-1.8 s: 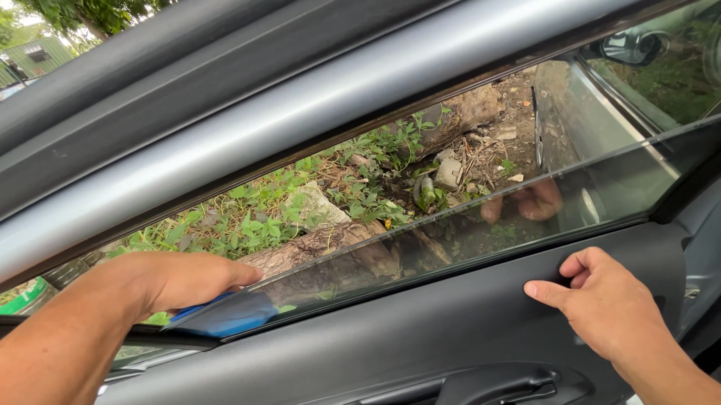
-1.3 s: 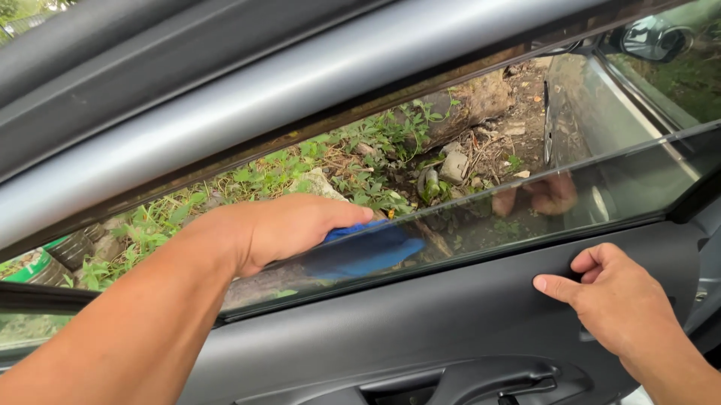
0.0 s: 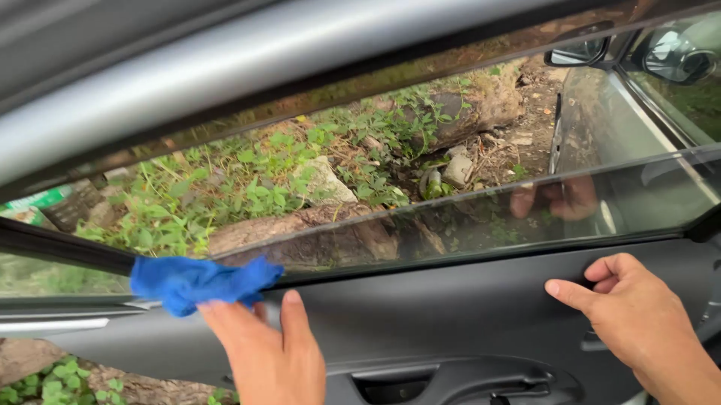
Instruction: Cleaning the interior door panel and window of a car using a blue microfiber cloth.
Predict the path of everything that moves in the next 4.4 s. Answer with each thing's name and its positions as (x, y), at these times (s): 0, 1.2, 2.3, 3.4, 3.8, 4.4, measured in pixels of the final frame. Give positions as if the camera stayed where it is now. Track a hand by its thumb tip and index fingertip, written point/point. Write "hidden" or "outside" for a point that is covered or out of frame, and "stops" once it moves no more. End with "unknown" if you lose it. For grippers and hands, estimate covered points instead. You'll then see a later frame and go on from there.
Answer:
blue microfiber cloth: (203, 282) (454, 269) (350, 286) (468, 237) (663, 214) (573, 237)
left hand: (293, 291)/(214, 271) (439, 288)/(457, 271) (337, 306)/(346, 298) (335, 289)/(339, 284) (350, 287)/(342, 287) (355, 295)/(348, 289)
right hand: (553, 287)/(596, 282) (481, 304)/(476, 297) (352, 315)/(357, 286) (458, 272)/(469, 229) (666, 201)/(692, 188) (543, 240)/(589, 222)

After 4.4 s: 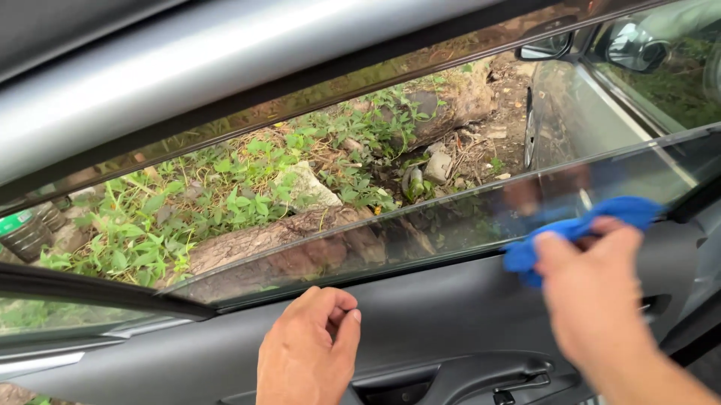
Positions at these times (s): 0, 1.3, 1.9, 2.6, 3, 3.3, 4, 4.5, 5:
blue microfiber cloth: (577, 234) (489, 167) (719, 110) (629, 145) (439, 193) (279, 237) (118, 303) (76, 293) outside
left hand: (358, 310)/(349, 304) (359, 309)/(351, 311) (357, 307)/(347, 312) (354, 300)/(344, 305) (317, 286)/(310, 268) (258, 294)/(238, 236) (75, 334)/(76, 308) (4, 321)/(62, 318) outside
right hand: (547, 238)/(591, 217) (472, 222)/(460, 173) (674, 157)/(680, 108) (578, 191)/(607, 124) (402, 252)/(420, 175) (283, 318)/(275, 227) (116, 391)/(103, 285) (38, 364)/(50, 296) outside

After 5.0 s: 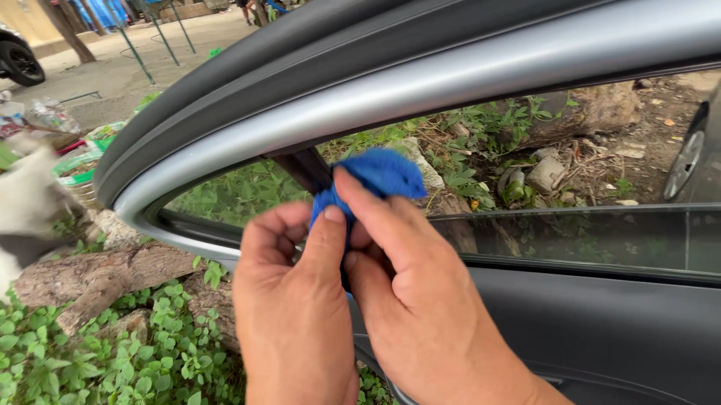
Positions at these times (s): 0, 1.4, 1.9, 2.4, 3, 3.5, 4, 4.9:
blue microfiber cloth: (372, 186) (386, 247) (609, 279) (718, 367) (658, 395) (578, 399) (592, 395) (597, 394)
car door window glass: (552, 237) (552, 237) (552, 237) (552, 237) (552, 237) (711, 216) (703, 215) outside
left hand: (330, 212)/(324, 210) (398, 267)/(389, 256) (603, 305)/(604, 281) (699, 361)/(692, 343) (623, 377)/(619, 367) (553, 375)/(539, 355) (582, 391)/(558, 364) (581, 375)/(550, 354)
right hand: (357, 259)/(340, 182) (407, 322)/(385, 255) (601, 326)/(608, 295) outside outside (664, 402)/outside outside outside

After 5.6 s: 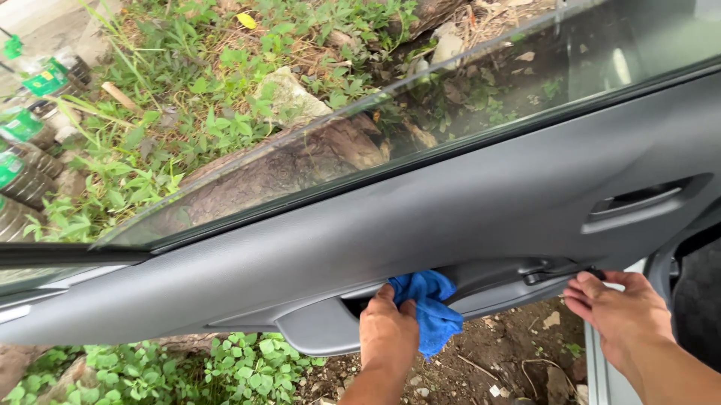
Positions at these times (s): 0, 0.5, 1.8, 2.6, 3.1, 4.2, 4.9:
blue microfiber cloth: (428, 306) (427, 308) (436, 309) (429, 307) (429, 308) (448, 295) (567, 140)
black window crank handle: (560, 273) (537, 282) (552, 275) (545, 276) (523, 286) (512, 292) (516, 304)
car door window glass: (394, 126) (392, 132) (445, 146) (403, 155) hidden hidden hidden
left hand: (408, 301)/(390, 288) (409, 321)/(405, 307) (414, 320)/(414, 309) (408, 320)/(408, 310) (404, 325)/(408, 312) (438, 304)/(421, 287) (530, 143)/(517, 68)
right hand: (582, 276)/(594, 277) (535, 292)/(533, 295) (588, 273)/(577, 278) (559, 284)/(558, 288) (504, 301)/(494, 309) (481, 305)/(483, 322) (584, 150)/(571, 147)

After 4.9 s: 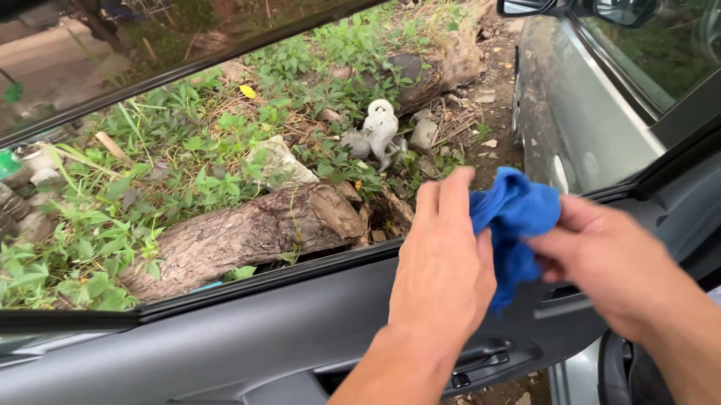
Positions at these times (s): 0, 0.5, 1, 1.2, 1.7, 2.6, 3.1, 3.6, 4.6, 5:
blue microfiber cloth: (513, 231) (521, 238) (601, 169) (600, 172) (498, 223) (317, 297) (192, 336) (106, 326) (226, 284) (352, 238)
left hand: (483, 236)/(472, 179) (509, 212)/(504, 183) (590, 205)/(587, 186) (589, 208)/(583, 192) (481, 214)/(484, 208) (310, 278)/(305, 269) (185, 319)/(170, 309) (98, 364)/(95, 339) (220, 340)/(223, 309) (345, 303)/(344, 272)
right hand: (527, 236)/(518, 231) (529, 221)/(523, 201) (609, 200)/(607, 167) (604, 211)/(607, 171) (506, 216)/(502, 206) (327, 285)/(316, 266) (205, 332)/(189, 302) (120, 381)/(87, 341) (239, 343)/(226, 300) (366, 295)/(359, 255)

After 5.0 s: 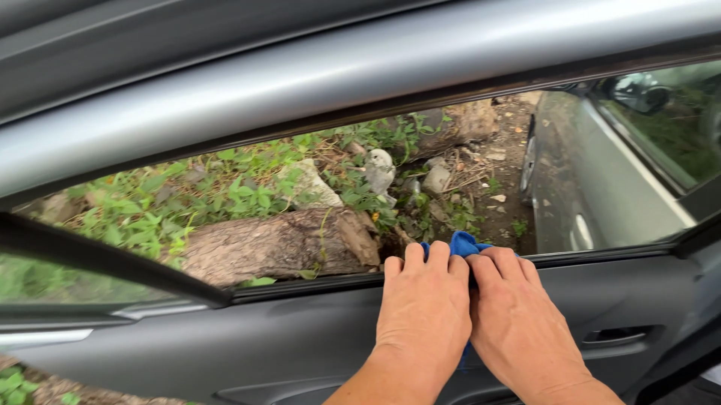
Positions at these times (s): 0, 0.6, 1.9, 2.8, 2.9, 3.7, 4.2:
blue microfiber cloth: (464, 247) (579, 226) (576, 246) (416, 285) (399, 290) (258, 312) (205, 302)
left hand: (456, 299)/(452, 274) (565, 270)/(559, 248) (568, 254)/(565, 248) (397, 304)/(399, 291) (381, 307)/(381, 296) (250, 352)/(231, 322) (198, 371)/(190, 334)
right hand: (475, 294)/(466, 262) (576, 276)/(573, 236) (585, 256)/(581, 246) (429, 300)/(416, 270) (412, 305)/(397, 275) (283, 350)/(259, 300) (215, 365)/(192, 315)

